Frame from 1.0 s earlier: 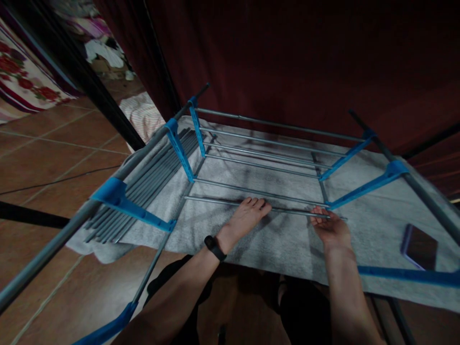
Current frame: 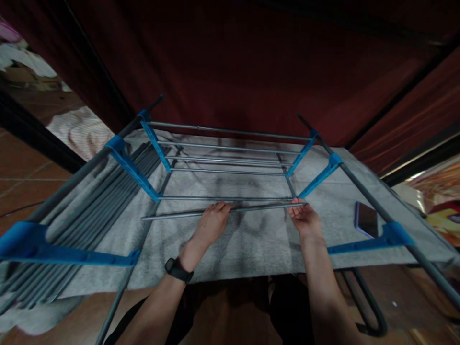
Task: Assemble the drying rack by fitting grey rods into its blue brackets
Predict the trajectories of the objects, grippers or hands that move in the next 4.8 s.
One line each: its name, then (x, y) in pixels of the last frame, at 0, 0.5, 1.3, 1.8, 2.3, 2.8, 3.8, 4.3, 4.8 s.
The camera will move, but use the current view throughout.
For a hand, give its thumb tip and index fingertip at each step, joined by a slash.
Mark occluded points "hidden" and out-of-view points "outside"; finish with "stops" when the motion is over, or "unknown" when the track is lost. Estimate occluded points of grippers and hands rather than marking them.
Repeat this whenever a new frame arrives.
grey metal rod: (234, 210) (234, 204) (233, 202) (232, 200) (231, 197) (233, 194) (230, 192) (223, 188) (226, 184)
left hand: (225, 213)/(232, 210) (227, 210)/(231, 206) (227, 206)/(232, 202) (228, 203)/(233, 198) (227, 200)/(232, 196) (227, 198)/(233, 195) (228, 197)/(234, 190) (205, 193)/(207, 174) (142, 183)/(122, 176)
right hand: (303, 206)/(302, 201) (297, 197)/(298, 193) (296, 194)/(296, 191) (301, 198)/(303, 196) (305, 198)/(309, 192) (303, 196)/(308, 193) (266, 197)/(267, 196) (265, 188)/(261, 189) (264, 187)/(261, 188)

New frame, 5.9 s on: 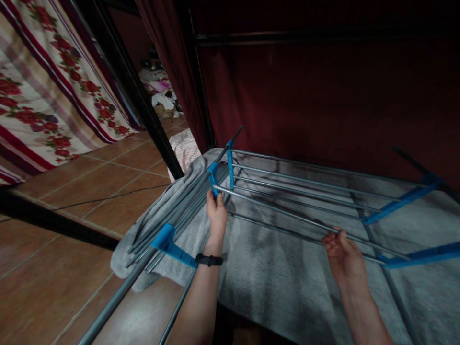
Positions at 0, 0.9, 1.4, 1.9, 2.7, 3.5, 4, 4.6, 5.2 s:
grey metal rod: (291, 215) (296, 227) (292, 227) (294, 224) (291, 221) (290, 217) (289, 217) (292, 217) (294, 221)
left hand: (221, 194)/(217, 189) (212, 192)/(221, 194) stops
right hand: (341, 234)/(338, 237) (334, 235)/(327, 234) (299, 230)/(292, 227) (256, 217)/(251, 213) (232, 207)/(224, 197) (230, 201)/(220, 190) (217, 195)/(219, 195) (219, 194)/(221, 194) (222, 200)/(223, 200)

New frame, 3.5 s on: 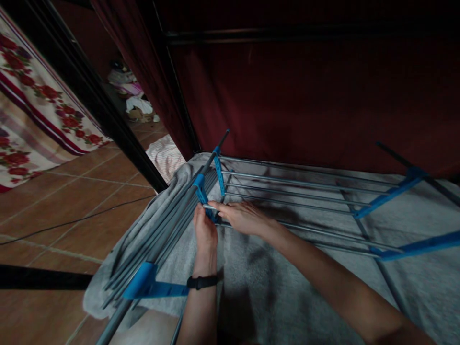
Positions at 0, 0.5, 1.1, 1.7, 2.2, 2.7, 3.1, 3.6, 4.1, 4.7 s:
grey metal rod: (286, 225) (286, 225) (289, 225) (292, 228) (294, 230) (293, 229) (293, 230) (294, 229) (289, 226) (287, 225)
left hand: (202, 206)/(205, 207) (200, 206)/(205, 207) (201, 204)/(205, 206) (201, 203)/(204, 208) (200, 203)/(206, 207) (200, 203)/(206, 207) (201, 203)/(206, 206) (198, 209)/(193, 209) (279, 229)/(279, 221) (279, 229)/(279, 222)
right hand: (221, 215)/(209, 204) (205, 211)/(209, 209) (208, 209)/(210, 208) (212, 214)/(213, 213) (214, 219)/(214, 217) (214, 220)/(214, 217) (214, 220)/(215, 218) (265, 235)/(257, 225) (325, 245)/(321, 242) (340, 243)/(340, 242)

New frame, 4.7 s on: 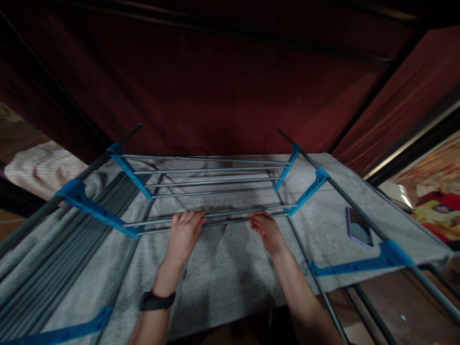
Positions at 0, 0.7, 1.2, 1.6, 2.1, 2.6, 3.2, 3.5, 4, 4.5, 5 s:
grey metal rod with a scuff mark: (214, 159) (214, 159) (214, 159) (214, 159) (214, 159) (214, 159) (214, 159) (214, 159) (222, 154) (225, 153) (226, 153)
left hand: (205, 220)/(207, 214) (223, 201)/(227, 200) (244, 194)/(250, 190) (246, 192)/(248, 191) (247, 191)/(249, 191) (247, 190)/(249, 190) (247, 192)/(249, 192) (263, 186)/(270, 183) (266, 158)/(263, 157) (270, 155)/(264, 157) (272, 153)/(267, 159)
right hand: (254, 216)/(255, 216) (293, 213)/(293, 213) (291, 208)/(289, 211) stops

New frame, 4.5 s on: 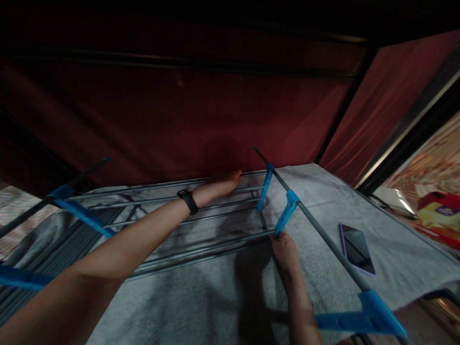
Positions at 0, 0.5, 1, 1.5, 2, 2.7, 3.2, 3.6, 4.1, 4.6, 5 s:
grey metal rod with a scuff mark: (194, 182) (194, 183) (192, 178) (181, 175) (177, 181) (175, 182) (174, 184) (170, 187) (157, 188) stops
left hand: (243, 179)/(239, 181) (245, 178)/(241, 184) (244, 176)/(241, 179) (244, 175)/(242, 177) (242, 180)/(240, 183) (240, 181)/(240, 181) (241, 181)/(240, 183) (240, 183)/(239, 184) (184, 173)/(187, 165) (61, 183)/(71, 190) (73, 188)/(63, 197)
right hand: (274, 236)/(274, 236) (273, 237)/(273, 236) (269, 241)/(269, 250) (261, 196)/(272, 181) (265, 179)/(266, 170) (264, 181)/(265, 173) (262, 177)/(260, 176) stops

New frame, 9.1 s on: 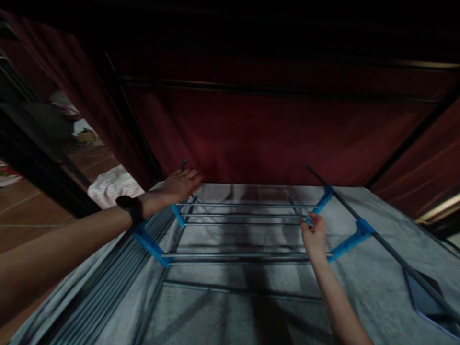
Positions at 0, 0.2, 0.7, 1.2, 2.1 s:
grey metal rod: (248, 204) (248, 204) (252, 203) (245, 197) (247, 188)
left hand: (201, 189)/(205, 180) (244, 208)/(248, 198) (264, 205)/(258, 209) (258, 204)/(253, 203) (265, 193)/(259, 190)
right hand: (302, 222)/(307, 217) (313, 213)/(325, 207) (315, 209)/(316, 206) (313, 206)/(315, 206) (323, 198)/(325, 191)

